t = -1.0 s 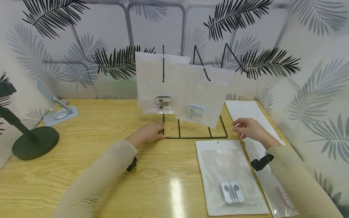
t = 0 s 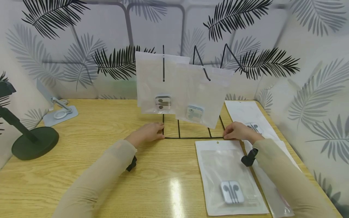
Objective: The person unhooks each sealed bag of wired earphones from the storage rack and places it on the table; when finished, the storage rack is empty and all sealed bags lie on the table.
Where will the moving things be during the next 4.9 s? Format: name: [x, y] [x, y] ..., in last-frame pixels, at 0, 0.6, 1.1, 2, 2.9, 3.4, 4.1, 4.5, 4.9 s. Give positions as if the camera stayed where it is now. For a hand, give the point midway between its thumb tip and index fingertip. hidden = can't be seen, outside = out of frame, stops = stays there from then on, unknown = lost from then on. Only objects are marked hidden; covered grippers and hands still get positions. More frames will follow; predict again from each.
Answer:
clear sealed bag of light blue earphones: [202, 96] [202, 96] [202, 96] [200, 94] [199, 100] [199, 106] [201, 111] [198, 126] [187, 143]
left hand: [167, 129] [175, 110] [178, 92] [179, 95] [180, 100] [180, 105] [180, 111] [176, 124] [167, 138]

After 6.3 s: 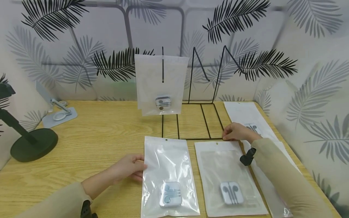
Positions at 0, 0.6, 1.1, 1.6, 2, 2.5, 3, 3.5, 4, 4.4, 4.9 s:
left hand: [152, 160] [155, 166] [151, 163] [146, 142] [141, 114] [140, 96] [143, 91] [145, 92] [146, 93] stops

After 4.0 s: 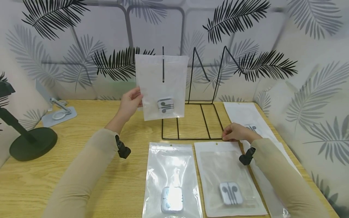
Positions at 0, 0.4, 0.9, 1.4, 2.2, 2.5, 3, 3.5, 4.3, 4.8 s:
clear sealed bag of black earphones: [163, 87] [164, 89] [164, 90] [163, 94] [162, 109] [162, 114] [157, 119] [140, 130] [112, 154] [111, 165]
left hand: [146, 93] [146, 93] [147, 95] [146, 98] [144, 106] [144, 110] [139, 115] [124, 124] [97, 144] [98, 155]

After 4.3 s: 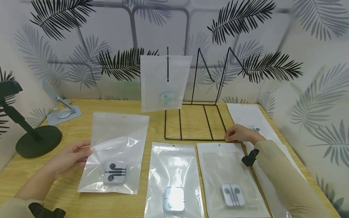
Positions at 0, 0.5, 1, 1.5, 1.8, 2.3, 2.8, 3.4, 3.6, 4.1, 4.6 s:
clear sealed bag of black earphones: [115, 153] [114, 164] [115, 173] stops
left hand: [101, 143] [101, 154] [102, 162] [96, 148] [108, 129] [134, 106] [145, 92] [149, 92] [150, 93] [148, 93] [145, 91]

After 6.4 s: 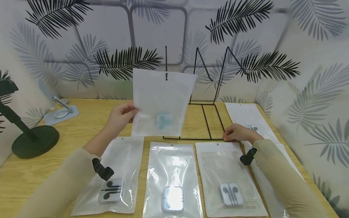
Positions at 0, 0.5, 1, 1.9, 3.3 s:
frosted sealed bag of teal earphones: [161, 104] [162, 110] [159, 116] [126, 105] [133, 112]
left hand: [143, 110] [142, 116] [140, 119] [113, 112] [122, 114]

